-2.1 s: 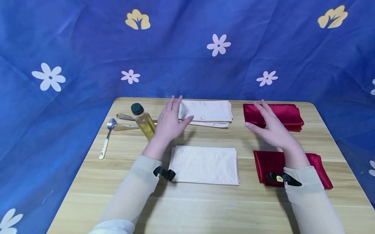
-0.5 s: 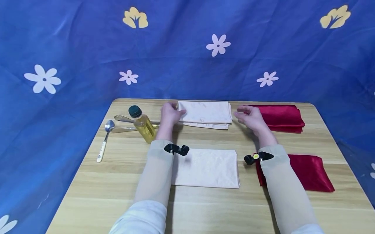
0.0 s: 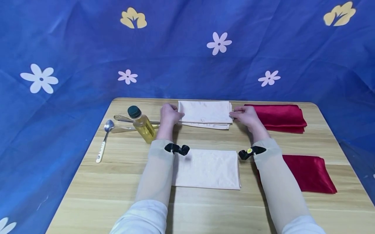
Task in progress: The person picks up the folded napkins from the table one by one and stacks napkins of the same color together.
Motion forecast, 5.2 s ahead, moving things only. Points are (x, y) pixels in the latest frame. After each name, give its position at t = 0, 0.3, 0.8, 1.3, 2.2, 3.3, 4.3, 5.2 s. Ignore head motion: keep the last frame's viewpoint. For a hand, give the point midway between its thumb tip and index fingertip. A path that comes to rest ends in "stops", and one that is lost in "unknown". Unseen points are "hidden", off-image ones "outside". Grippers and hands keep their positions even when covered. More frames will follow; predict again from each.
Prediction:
right hand: (222, 112) (220, 115) (221, 117) (223, 114) (218, 120) (220, 110) (225, 106) (229, 111)

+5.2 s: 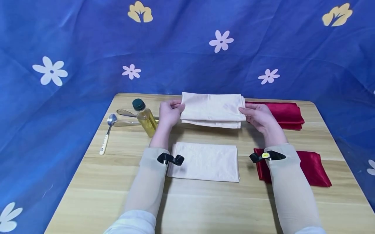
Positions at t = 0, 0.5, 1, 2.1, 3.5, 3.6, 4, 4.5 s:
folded cream satin napkin: (213, 109) (213, 113) (212, 116) (210, 124) (208, 141) (208, 142) (209, 146) (208, 150)
left hand: (174, 103) (174, 107) (173, 109) (170, 119) (167, 137) (167, 138) (167, 141) (166, 144)
right hand: (230, 107) (231, 112) (232, 114) (231, 122) (230, 139) (230, 140) (230, 144) (229, 149)

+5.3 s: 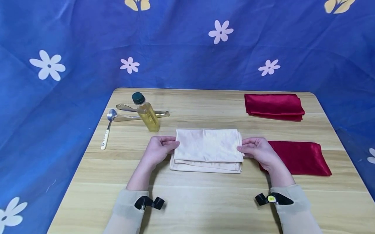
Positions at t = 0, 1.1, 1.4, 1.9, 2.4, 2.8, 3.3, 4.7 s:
left hand: (168, 142) (166, 145) (166, 146) (165, 142) (165, 144) (165, 151) (165, 148) (167, 138)
right hand: (229, 147) (229, 148) (229, 148) (229, 146) (228, 146) (228, 149) (227, 147) (236, 141)

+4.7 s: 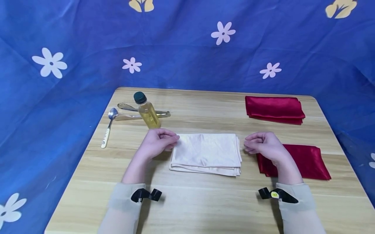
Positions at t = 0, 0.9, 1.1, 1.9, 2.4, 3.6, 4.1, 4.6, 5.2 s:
left hand: (167, 138) (188, 125) (193, 122) (210, 117) (223, 113) (244, 108) (242, 107) stops
right hand: (236, 142) (264, 131) (273, 129) (297, 118) (303, 112) (287, 112) stops

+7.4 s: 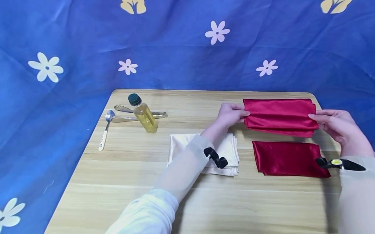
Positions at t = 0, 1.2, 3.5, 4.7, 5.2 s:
folded red satin napkin: (280, 117) (285, 130) (290, 153) stops
left hand: (239, 111) (242, 123) (250, 151) (248, 147) (248, 147)
right hand: (303, 113) (309, 126) (312, 148) stops

